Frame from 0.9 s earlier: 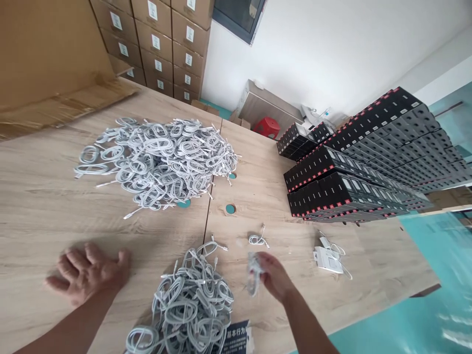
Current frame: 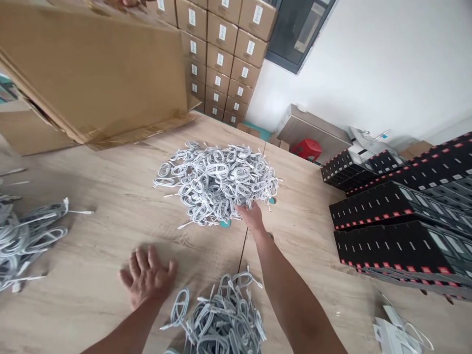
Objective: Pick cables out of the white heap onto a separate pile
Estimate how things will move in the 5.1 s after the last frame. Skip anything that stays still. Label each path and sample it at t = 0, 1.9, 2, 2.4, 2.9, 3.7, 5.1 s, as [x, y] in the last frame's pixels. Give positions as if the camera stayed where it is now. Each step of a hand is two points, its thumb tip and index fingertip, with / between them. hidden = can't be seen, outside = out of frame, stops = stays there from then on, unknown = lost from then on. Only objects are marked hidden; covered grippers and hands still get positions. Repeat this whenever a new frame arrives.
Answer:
left hand: [169, 258]/[148, 249] [188, 312]/[192, 298] [189, 312]/[193, 300] [201, 351]/[212, 335] [163, 275]/[153, 250] [159, 294]/[149, 256] [166, 271]/[161, 252]
right hand: [240, 206]/[245, 207] [240, 280]/[243, 273] [238, 278]/[242, 272] [232, 295]/[230, 287] [232, 274]/[233, 274] [193, 206]/[198, 197] [236, 186]/[231, 171]

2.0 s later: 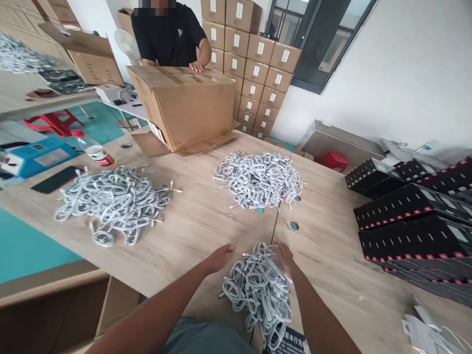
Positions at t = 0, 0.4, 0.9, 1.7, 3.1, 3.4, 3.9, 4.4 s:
coiled white cable: hidden hidden hidden hidden hidden [278, 168] [291, 171] [303, 239]
left hand: [238, 253]/[239, 251] [250, 270]/[254, 269] [219, 232]/[211, 217] [216, 244]/[208, 221] [218, 233]/[214, 221] [220, 234]/[215, 222] [220, 232]/[215, 221] [220, 227]/[216, 216]
right hand: [270, 242]/[272, 243] [267, 247]/[263, 249] [266, 237]/[266, 240] [240, 188]/[242, 183] [269, 177]/[266, 166] [274, 169]/[271, 166] [281, 169]/[284, 172] [298, 224]/[300, 233]

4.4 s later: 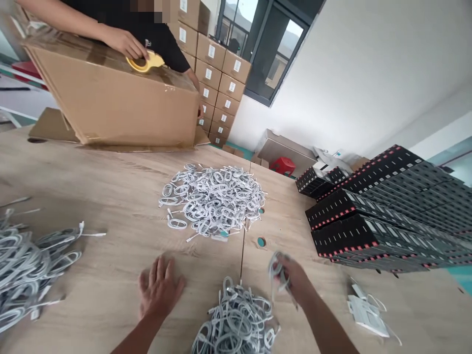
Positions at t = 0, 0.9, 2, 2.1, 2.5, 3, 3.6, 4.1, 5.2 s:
coiled white cable: hidden [206, 264] [219, 247] [219, 248] [220, 271] hidden hidden hidden hidden
coiled white cable: hidden hidden [252, 215] [251, 216] [266, 238] hidden hidden hidden hidden
coiled white cable: hidden hidden hidden hidden [254, 217] [254, 217] [263, 232] [269, 306] hidden
coiled white cable: hidden hidden hidden hidden hidden [242, 230] [242, 230] [242, 230] [221, 271]
left hand: [178, 275]/[170, 259] [197, 271]/[206, 259] [212, 253]/[220, 247] [213, 254]/[218, 253] [223, 274]/[224, 275] [187, 277]/[185, 263] [182, 280]/[177, 261] [183, 275]/[178, 258] [204, 281]/[220, 262]

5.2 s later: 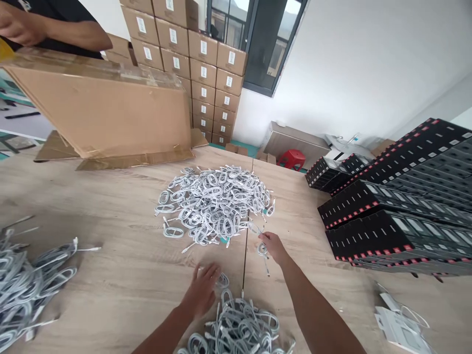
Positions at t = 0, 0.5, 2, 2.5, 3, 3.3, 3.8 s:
coiled white cable: [221, 282] [195, 329] hidden hidden hidden hidden hidden
coiled white cable: [262, 246] [260, 326] hidden hidden hidden hidden hidden
coiled white cable: [271, 208] [271, 208] [276, 232] hidden hidden hidden hidden
coiled white cable: hidden hidden hidden hidden [263, 196] [292, 215] [296, 284]
left hand: [204, 293]/[221, 271] [186, 323]/[193, 314] [192, 278]/[185, 261] [192, 277]/[185, 261] [191, 283]/[186, 265] [191, 280]/[185, 264] [193, 273]/[186, 256]
right hand: [258, 235]/[259, 240] [260, 334]/[256, 325] [287, 247]/[285, 246] [298, 309]/[294, 296] [263, 202]/[263, 196] [289, 213]/[287, 211] [294, 280]/[289, 278]

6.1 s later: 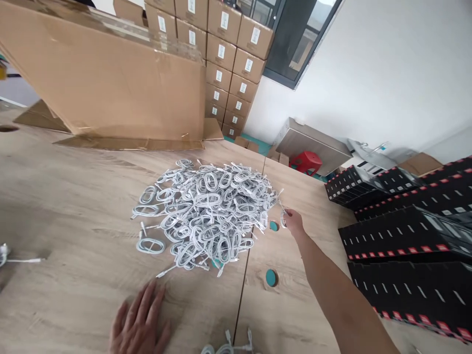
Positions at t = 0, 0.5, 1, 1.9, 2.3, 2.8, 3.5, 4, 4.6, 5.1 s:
coiled white cable: [274, 199] [274, 203] [299, 249] hidden hidden hidden hidden hidden hidden hidden
coiled white cable: hidden hidden hidden hidden [255, 268] [284, 329] hidden hidden hidden hidden
left hand: [165, 319]/[162, 288] [165, 321]/[164, 290] [167, 314]/[164, 285] [169, 314]/[167, 283] [170, 314]/[168, 284] [171, 308]/[169, 279] [169, 339]/[167, 298] outside outside [193, 254]/[188, 251]
right hand: [283, 213]/[282, 211] [271, 204]/[272, 205] [299, 241]/[302, 244] unknown

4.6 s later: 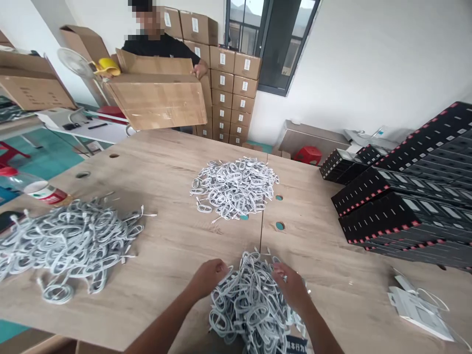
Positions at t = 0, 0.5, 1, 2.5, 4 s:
coiled white cable: hidden [222, 213] [206, 224] hidden hidden
coiled white cable: hidden [239, 205] [249, 199] hidden hidden
coiled white cable: hidden hidden hidden [217, 208] [220, 273]
left hand: [227, 270]/[224, 274] [228, 212]/[224, 212] [208, 224]/[205, 228] [217, 200]/[219, 200] [221, 277]/[222, 266]
right hand: [273, 271]/[271, 266] [235, 210]/[243, 197] [244, 198]/[245, 199] [253, 210]/[257, 213] [235, 235]/[234, 228]

